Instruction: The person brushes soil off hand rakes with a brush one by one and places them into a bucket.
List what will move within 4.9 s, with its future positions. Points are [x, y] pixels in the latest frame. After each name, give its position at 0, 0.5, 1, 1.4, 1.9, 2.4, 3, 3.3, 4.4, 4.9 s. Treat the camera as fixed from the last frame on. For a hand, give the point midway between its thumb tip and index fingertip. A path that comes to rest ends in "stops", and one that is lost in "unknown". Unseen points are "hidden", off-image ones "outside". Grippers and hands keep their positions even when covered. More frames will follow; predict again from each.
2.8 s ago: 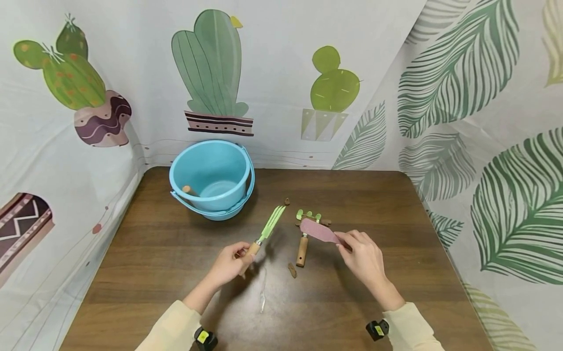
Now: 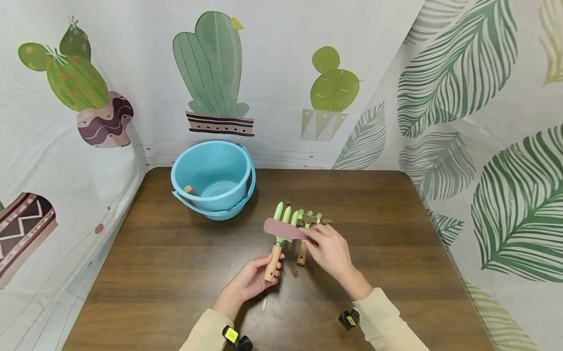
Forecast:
green garden fork with wooden handle: hidden [277, 242] [276, 241] [270, 237] [268, 237] [273, 239] [268, 239] [267, 240] [264, 241] [269, 242]
pink brush: [293, 232] [294, 232] [297, 233] [303, 235] [304, 234] [292, 234] [304, 235] [304, 235] [311, 235] [303, 235]
right hand: [304, 236] [305, 236] [308, 238] [315, 240] [315, 239] [304, 238] [315, 240] [316, 240] [323, 240] [315, 240]

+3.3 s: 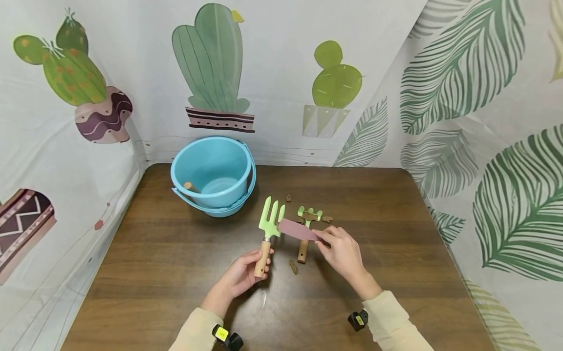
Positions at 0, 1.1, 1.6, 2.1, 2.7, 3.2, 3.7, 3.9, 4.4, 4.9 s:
green garden fork with wooden handle: [267, 238] [265, 239] [270, 240] [268, 239] [267, 236] [263, 231] [258, 224] [255, 223] [246, 227] [241, 227]
pink brush: [305, 233] [312, 233] [304, 233] [306, 233] [313, 235] [317, 234] [322, 232] [323, 230] [327, 231] [330, 232]
left hand: [269, 253] [266, 254] [271, 255] [270, 254] [269, 252] [265, 247] [258, 241] [252, 239] [242, 241] [232, 236]
right hand: [317, 238] [324, 238] [316, 238] [317, 238] [324, 240] [328, 240] [333, 238] [335, 237] [339, 237] [343, 238]

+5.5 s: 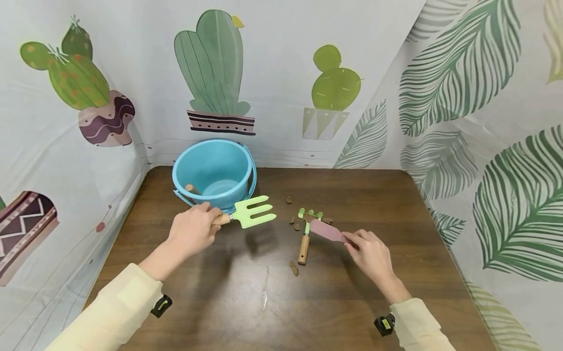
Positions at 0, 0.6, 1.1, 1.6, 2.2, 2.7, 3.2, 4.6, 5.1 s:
green garden fork with wooden handle: [233, 216] [218, 198] [206, 182] [204, 172] [204, 173] [211, 176] [214, 179] [210, 192] [210, 193]
pink brush: [334, 234] [339, 235] [339, 236] [341, 236] [342, 236] [342, 236] [343, 238] stops
left hand: [219, 223] [203, 203] [191, 187] [190, 178] [194, 175] [205, 176] [209, 179] [207, 185] [215, 173]
right hand: [347, 240] [351, 242] [352, 243] [355, 243] [355, 244] [355, 245] [356, 245] stops

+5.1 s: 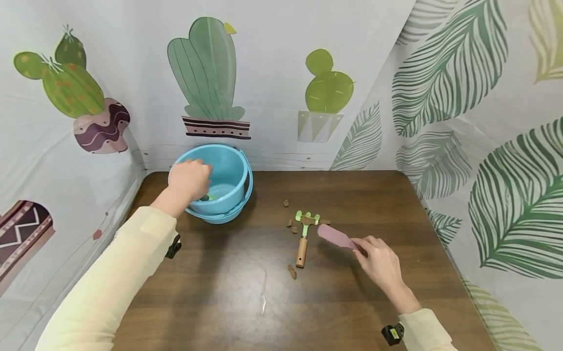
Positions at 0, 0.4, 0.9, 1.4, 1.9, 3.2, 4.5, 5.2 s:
left hand: [210, 177] [230, 180] [249, 191] [262, 208] [273, 226] [302, 247] [300, 248] [291, 243]
right hand: [356, 247] [359, 246] [363, 246] [364, 246] [364, 247] [366, 250] stops

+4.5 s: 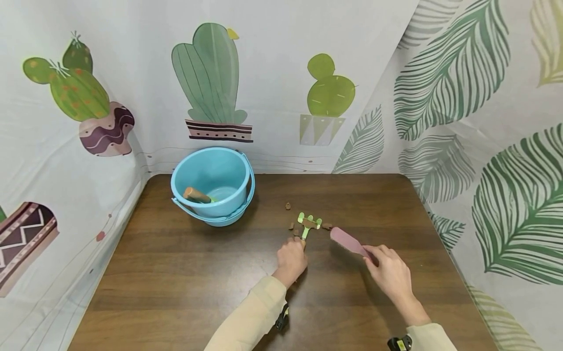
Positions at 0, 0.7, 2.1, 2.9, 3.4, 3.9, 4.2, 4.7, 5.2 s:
pink brush: [354, 245] [355, 248] [349, 246] [333, 241] [319, 240] [304, 238] [299, 237] [294, 232] [291, 230]
small green rake with wooden handle: [304, 238] [299, 235] [290, 233] [281, 231] [274, 232] [274, 236] stops
left hand: [301, 251] [293, 246] [281, 244] [271, 241] [264, 244] [264, 249] [265, 252] stops
right hand: [368, 254] [369, 257] [363, 255] [346, 250] [332, 247] [317, 245] [311, 243] [306, 239] [302, 239]

